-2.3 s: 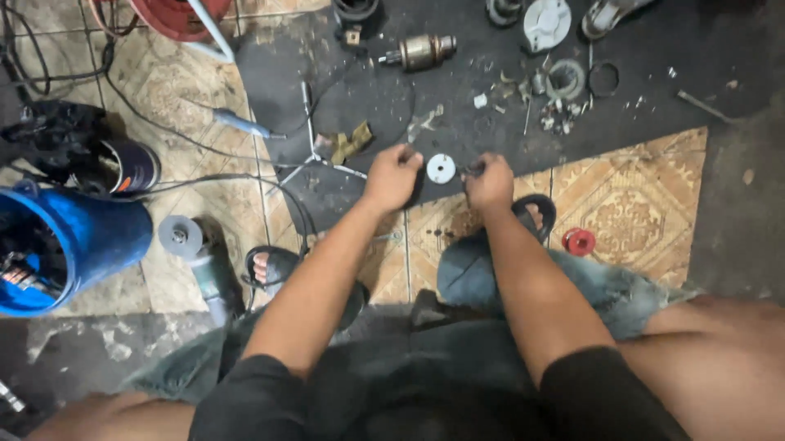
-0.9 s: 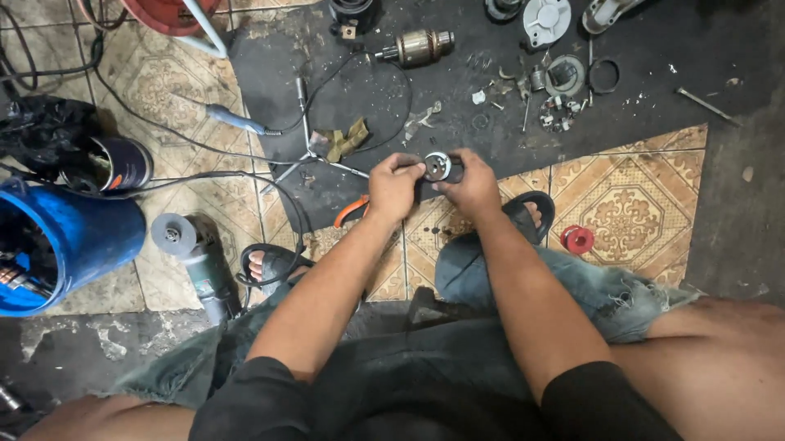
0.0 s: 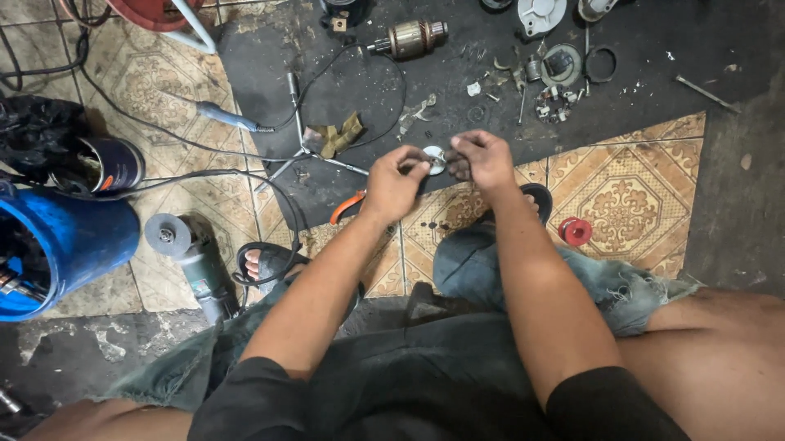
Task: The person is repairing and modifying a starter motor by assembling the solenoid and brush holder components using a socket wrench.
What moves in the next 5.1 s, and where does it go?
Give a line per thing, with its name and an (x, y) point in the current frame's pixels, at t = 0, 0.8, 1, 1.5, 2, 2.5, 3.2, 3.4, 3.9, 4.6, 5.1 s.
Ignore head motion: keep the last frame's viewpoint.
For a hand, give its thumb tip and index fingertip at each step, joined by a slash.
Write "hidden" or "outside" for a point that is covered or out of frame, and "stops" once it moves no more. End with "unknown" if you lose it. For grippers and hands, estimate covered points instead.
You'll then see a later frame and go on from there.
right hand: (454, 140)/(457, 138) (445, 160)/(450, 132) (455, 146)/(461, 126) (454, 148)/(455, 132) (452, 148)/(452, 136) (449, 152)/(451, 138) (454, 141)/(456, 128) (450, 145)/(454, 129) (447, 151)/(449, 135) (443, 159)/(442, 143) (447, 160)/(444, 143)

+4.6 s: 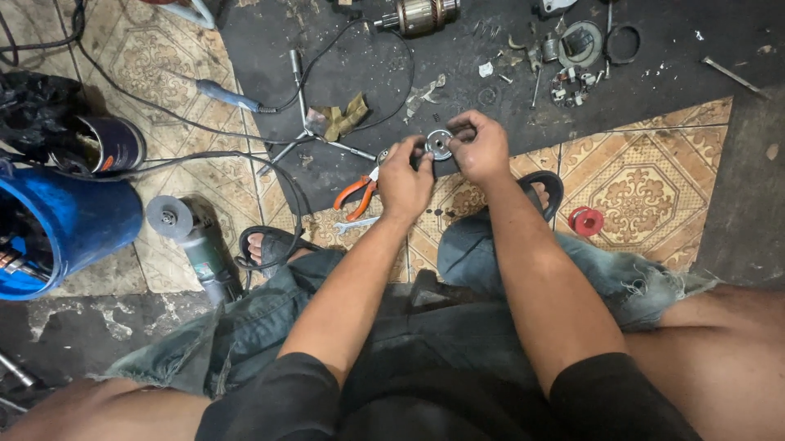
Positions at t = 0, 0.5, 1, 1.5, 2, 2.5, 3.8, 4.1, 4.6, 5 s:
left hand: (430, 160)/(426, 143) (433, 163)/(431, 147) (439, 151)/(443, 140) (439, 156)/(434, 139) (442, 157)/(435, 133) (438, 155)/(433, 141) (437, 105)/(432, 100) (444, 111)/(434, 96) (440, 152)/(435, 145) (442, 157)/(430, 145)
right hand: (451, 143)/(450, 127) (455, 144)/(452, 127) (457, 144)/(455, 128) (452, 144)/(452, 131) (441, 159)/(440, 125) (442, 159)/(443, 127) (431, 165)/(449, 125) (429, 163)/(445, 127) (437, 157)/(442, 128) (440, 157)/(444, 127)

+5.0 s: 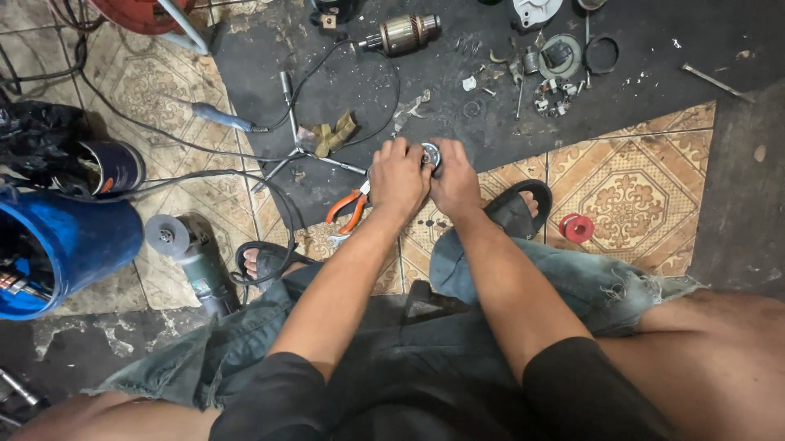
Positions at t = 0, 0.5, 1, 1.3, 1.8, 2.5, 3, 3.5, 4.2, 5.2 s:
black solenoid cap with terminals: (375, 172) (381, 173) (386, 174) (395, 170) (345, 403) (319, 410) (320, 400) (313, 410) (288, 357) (252, 395)
left hand: (430, 171)/(418, 159) (417, 151)/(406, 139) (389, 189)/(379, 158) (408, 186)/(388, 136) (348, 426)/(338, 387) (296, 417)/(288, 384) (293, 379)/(279, 344) (290, 387)/(276, 354) (332, 347)/(286, 290) (303, 373)/(262, 323)
right hand: (428, 171)/(431, 142) (422, 174)/(432, 143) (432, 181)/(441, 135) (478, 133)/(501, 82) (395, 377)/(365, 296) (370, 387)/(351, 314) (359, 412)/(356, 348) (353, 416)/(354, 374) (476, 203)/(483, 125) (405, 194)/(422, 146)

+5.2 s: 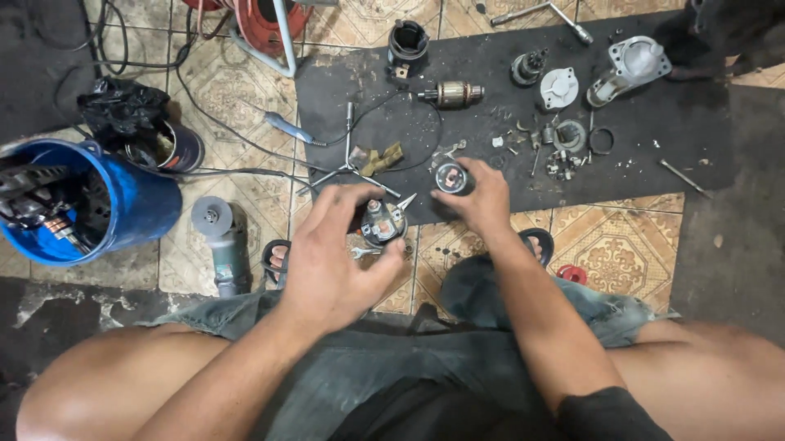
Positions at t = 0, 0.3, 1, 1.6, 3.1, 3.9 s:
cylindrical metal solenoid body: (453, 178) (462, 174) (455, 262) (455, 273) (492, 229) (469, 242)
black solenoid cap with terminals: (381, 222) (360, 226) (395, 283) hidden (391, 290) (417, 286)
left hand: (393, 246)/(381, 194) (377, 241)/(377, 200) (432, 264)/(446, 252) (434, 267)/(454, 268) (400, 312)/(412, 290) (461, 282)/(463, 261)
right hand: (438, 197)/(457, 163) (422, 188)/(462, 156) (419, 258)/(454, 239) (409, 290)/(447, 246) (466, 259)/(483, 187) (445, 274)/(464, 201)

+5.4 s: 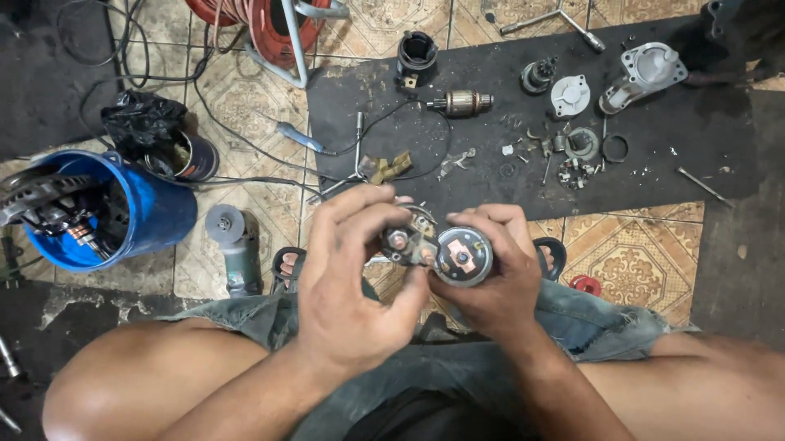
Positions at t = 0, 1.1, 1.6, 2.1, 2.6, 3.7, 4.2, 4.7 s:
cylindrical metal solenoid body: (462, 256) (471, 256) (469, 257) (468, 258) (473, 245) (460, 175) (456, 194) (451, 191)
black solenoid cap with terminals: (410, 238) (461, 270) (457, 268) (460, 266) (467, 252) (459, 171) (455, 192) (450, 188)
orange-handled needle-nose pliers: (398, 222) (398, 222) (398, 222) (398, 222) (398, 222) (398, 222) (398, 222) (409, 200)
left hand: (415, 269)/(399, 209) (463, 302)/(456, 237) (462, 303)/(460, 239) (466, 298)/(461, 234) (463, 286)/(467, 217) (468, 191)/(455, 155) (458, 208)/(454, 178) (408, 231)/(391, 218)
right hand: (423, 274)/(452, 218) (416, 284)/(451, 222) (414, 281)/(450, 222) (417, 283)/(447, 224) (435, 266)/(462, 213) (446, 185)/(459, 156) (459, 198)/(465, 185) (445, 196)/(461, 183)

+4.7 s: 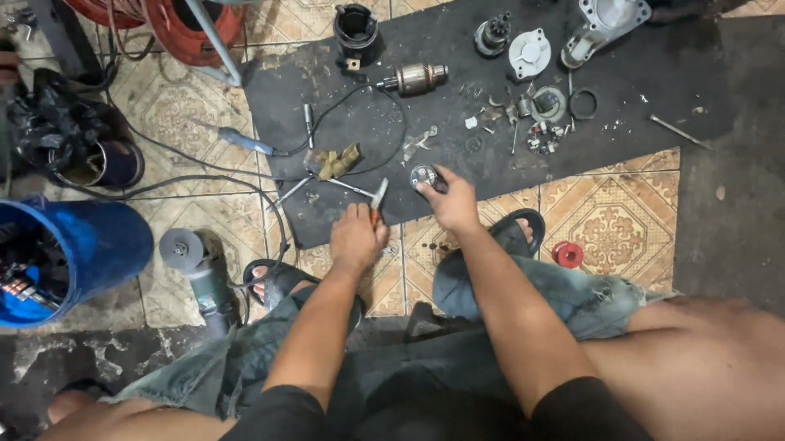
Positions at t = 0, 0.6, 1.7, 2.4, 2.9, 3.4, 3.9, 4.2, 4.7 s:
cylindrical metal solenoid body: (426, 180) (427, 182) (427, 177) (434, 201) stops
black solenoid cap with terminals: (423, 178) (425, 179) (426, 175) (434, 200) stops
orange-handled needle-nose pliers: (375, 208) (404, 176) (408, 145) (397, 144) (397, 136) (403, 161) (367, 211) stops
left hand: (386, 228)/(366, 215) (407, 188)/(406, 172) (411, 165)/(399, 150) (402, 170)/(399, 155) (405, 172)/(402, 149) (405, 188)/(403, 172) (326, 339)/(323, 338) (703, 349)/outside (652, 358)/(644, 370)
right hand: (419, 188)/(436, 169) (422, 188)/(438, 171) (425, 185)/(436, 174) outside outside outside outside (662, 219)/(662, 216) (650, 412)/(632, 393)

